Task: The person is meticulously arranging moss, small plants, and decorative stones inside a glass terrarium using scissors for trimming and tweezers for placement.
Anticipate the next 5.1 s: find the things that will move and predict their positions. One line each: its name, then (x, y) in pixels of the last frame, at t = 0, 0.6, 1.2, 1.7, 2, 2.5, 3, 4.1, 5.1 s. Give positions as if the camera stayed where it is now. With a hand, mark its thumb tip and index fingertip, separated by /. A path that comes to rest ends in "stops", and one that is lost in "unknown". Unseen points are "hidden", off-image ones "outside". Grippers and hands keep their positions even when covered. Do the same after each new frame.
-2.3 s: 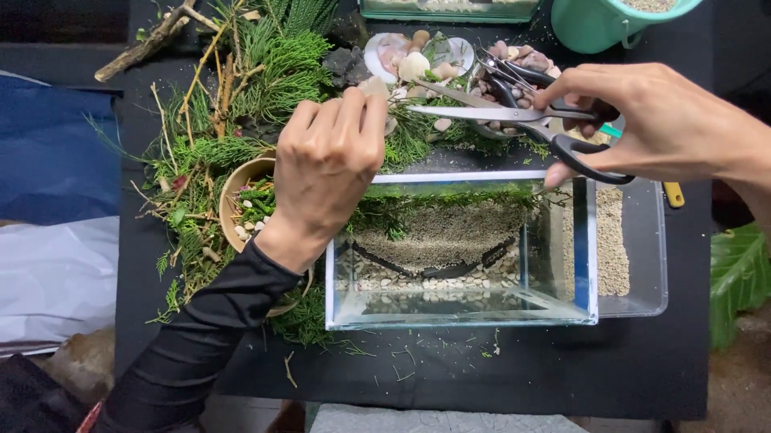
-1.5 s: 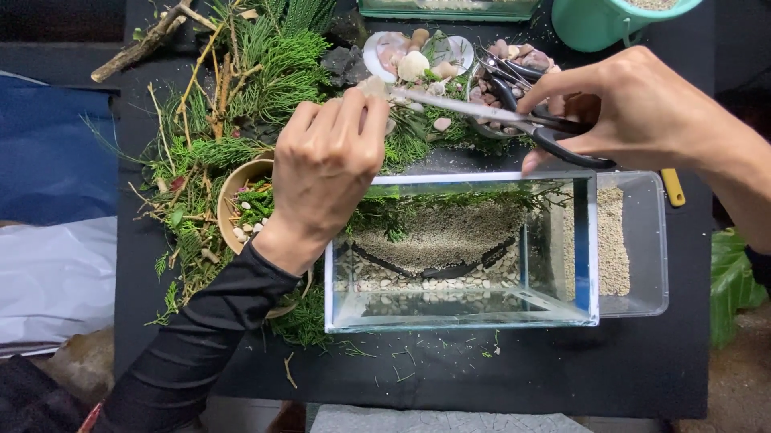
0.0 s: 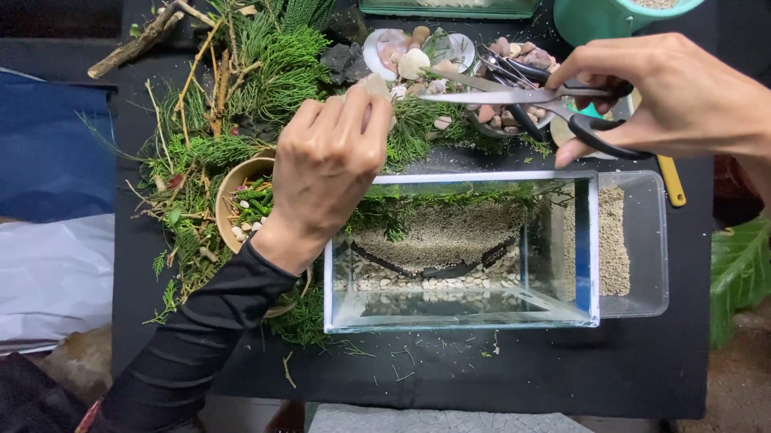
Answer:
black-handled scissors: (537, 97) (519, 105) (529, 102) (522, 99) (533, 91) (521, 105) (526, 96) (515, 104) (513, 100)
left hand: (368, 93)/(368, 106) (374, 92)/(371, 99) (373, 94)/(373, 94) (372, 94)/(373, 92) (370, 93)/(372, 94) (376, 96)/(372, 95) (372, 94)/(372, 95) (377, 94)/(375, 95) (368, 98)/(371, 82)
right hand: (569, 170)/(556, 92) (547, 159)/(534, 105) (555, 169)/(543, 99) (556, 153)/(545, 99) (563, 167)/(554, 93) (550, 157)/(540, 105) (552, 166)/(546, 104) (541, 167)/(531, 106) (539, 169)/(531, 100)

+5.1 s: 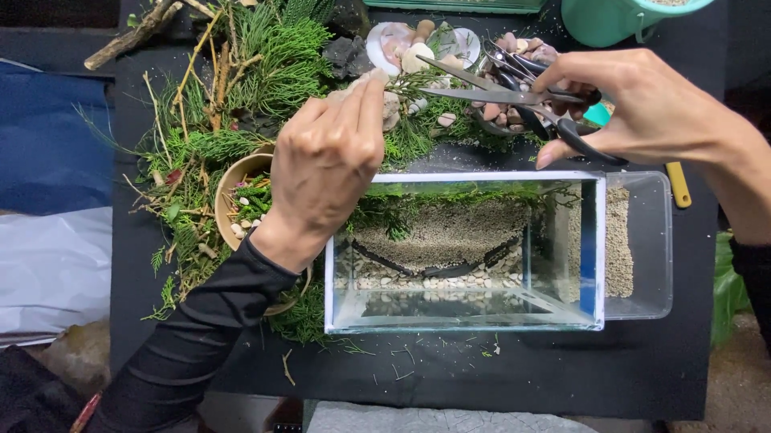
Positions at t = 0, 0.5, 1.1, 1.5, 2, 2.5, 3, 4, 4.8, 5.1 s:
black-handled scissors: (520, 97) (517, 97) (519, 95) (512, 84) (524, 89) (530, 85) (525, 99) (588, 68) (622, 107) (629, 112)
small green sprig: (417, 84) (415, 84) (414, 82) (413, 83) (414, 84) (414, 87) (417, 90) (416, 104) (411, 113) (409, 113)
left hand: (372, 93)/(376, 77) (371, 94)/(377, 76) (370, 93)/(374, 76) (374, 95)/(378, 83) (378, 94)/(380, 76) (378, 90)/(379, 75) (377, 90)/(382, 80) (381, 98)/(382, 83) (388, 99)/(378, 94) (390, 104)/(377, 93)
right hand: (545, 169)/(538, 97) (538, 156)/(538, 105) (541, 171)/(534, 98) (530, 150)/(534, 100) (546, 160)/(542, 93) (559, 151)/(558, 94) (548, 160)/(540, 93) (609, 103)/(608, 63) (616, 140)/(633, 102) (601, 85)/(608, 52)

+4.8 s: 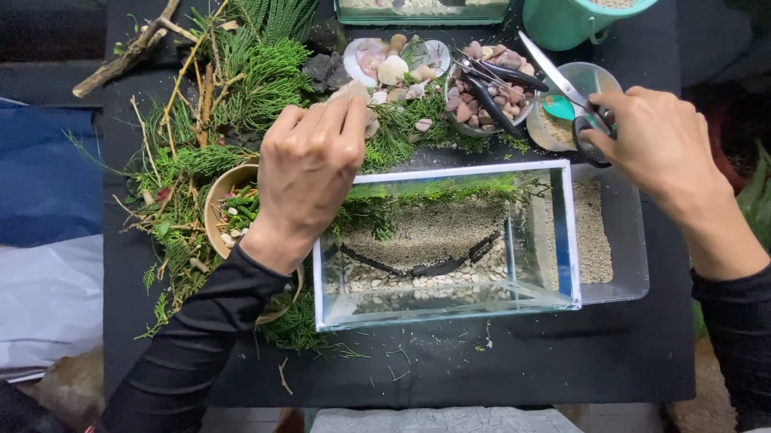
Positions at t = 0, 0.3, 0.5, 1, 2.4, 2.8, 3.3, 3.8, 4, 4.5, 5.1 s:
curved metal tweezers: (488, 73) (488, 73) (488, 73) (490, 68) (434, 137) (434, 134) (440, 143) (440, 144) (440, 144) (486, 227) (472, 232)
small green sprig: (388, 119) (386, 119) (386, 117) (390, 115) (416, 104) (415, 105) (414, 113) (413, 113) (412, 114) (450, 213) (440, 215)
left hand: (365, 108)/(356, 104) (368, 112)/(355, 103) (356, 109)/(354, 92) (357, 104)/(352, 104) (368, 103)/(365, 133) (368, 104)/(367, 129) (374, 113)/(371, 138) (371, 114)/(366, 148) (379, 116)/(371, 138) (407, 164)/(387, 133) (412, 203)/(421, 142)
right hand: (584, 136)/(596, 100) (563, 86)/(566, 55) (500, 76)/(494, 51) (491, 77)/(484, 60) (441, 152)/(435, 143) (441, 146)/(433, 139) (441, 153)/(433, 133) (444, 153)/(435, 129) (444, 152)/(435, 133) (496, 247)/(482, 217) (452, 230)/(470, 236)

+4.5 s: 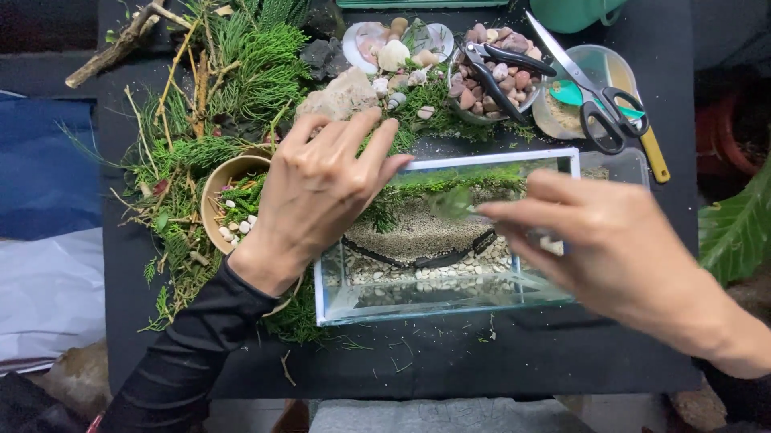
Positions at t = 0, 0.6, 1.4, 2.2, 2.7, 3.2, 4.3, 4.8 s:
curved metal tweezers: (492, 219) (477, 223) (463, 227) hidden hidden hidden hidden hidden
small green sprig: (454, 204) (444, 206) (434, 208) hidden hidden hidden hidden hidden
left hand: (409, 154)/(389, 122) (415, 194)/(424, 131) (402, 192)/(428, 133) (374, 185)/(425, 134) (369, 185)/(424, 135) (371, 184)/(424, 135) (372, 182)/(425, 136) (377, 183)/(425, 136)
right hand: (502, 239)/(488, 208) (456, 221)/(475, 227) (462, 236)/(459, 219) (474, 215)/(477, 228) (464, 211)/(474, 231) (456, 215)/(473, 234) (466, 207)/(473, 232) (464, 209)/(470, 233)

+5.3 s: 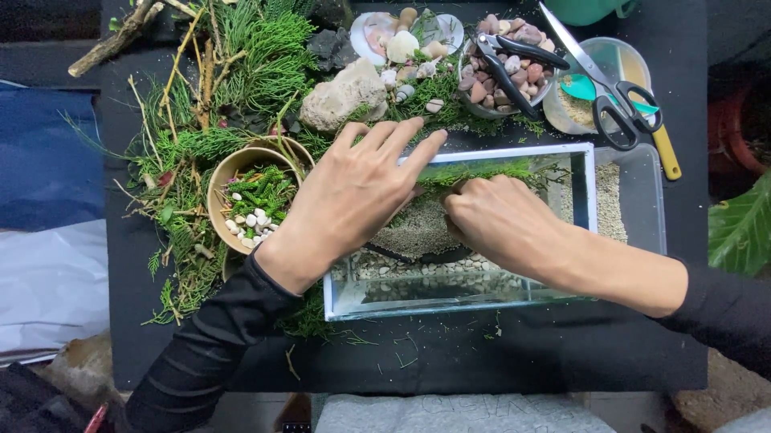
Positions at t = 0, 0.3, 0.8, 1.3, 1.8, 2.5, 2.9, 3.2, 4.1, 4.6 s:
curved metal tweezers: hidden hidden (479, 228) (492, 222) (490, 226) (489, 225) (488, 224) (488, 224) (486, 224) (509, 164)
left hand: (386, 177)/(436, 127) (383, 178)/(437, 127) (431, 177)/(410, 101) (170, 190)/(142, 172) (200, 244)/(165, 238) (160, 197)/(144, 190) (148, 159)/(138, 157) (138, 132)/(128, 127) (185, 143)/(196, 137) (210, 76)/(208, 74)
right hand: (464, 206)/(478, 227) (457, 213)/(482, 227) (498, 243)/(487, 222) (500, 237)/(484, 210) (497, 236)/(482, 211) (496, 236)/(479, 214) (496, 237)/(481, 213) (496, 237)/(481, 213) (496, 238)/(484, 210) (519, 169)/(519, 141)

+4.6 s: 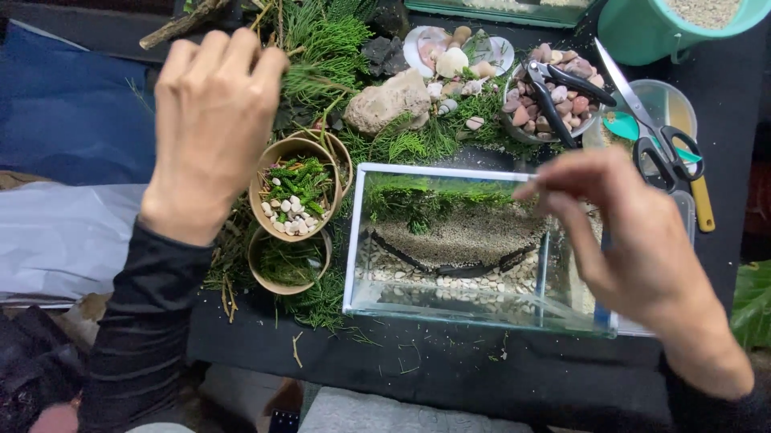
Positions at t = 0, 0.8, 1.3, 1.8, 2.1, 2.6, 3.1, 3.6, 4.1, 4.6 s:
curved metal tweezers: (540, 192) (498, 84) (548, 75) (558, 52) (563, 69) (611, 46) (638, 48) (604, 72) (571, 73) (568, 86)
bushy conifer sprig: hidden (433, 106) (496, 48) (504, 75) (526, 56) (510, 71) (511, 82) (488, 80) (488, 81) (495, 77)
left hand: (268, 68)/(266, 66) (392, 83)/(386, 73) (462, 130)/(416, 113) (483, 126)/(439, 128) (450, 107)/(436, 128) (435, 95)/(439, 86) (432, 87)/(430, 87) (417, 85)/(416, 73) (416, 93)/(420, 73) (417, 91)/(419, 79)
right hand: (548, 198)/(553, 171) (470, 118)/(475, 110) (490, 116)/(499, 117) (483, 111)/(477, 90) (487, 106)/(502, 104) (534, 71)/(549, 62) (563, 56)/(567, 62) (592, 81)/(589, 64) (568, 89)/(574, 60) (664, 176)/(685, 125)

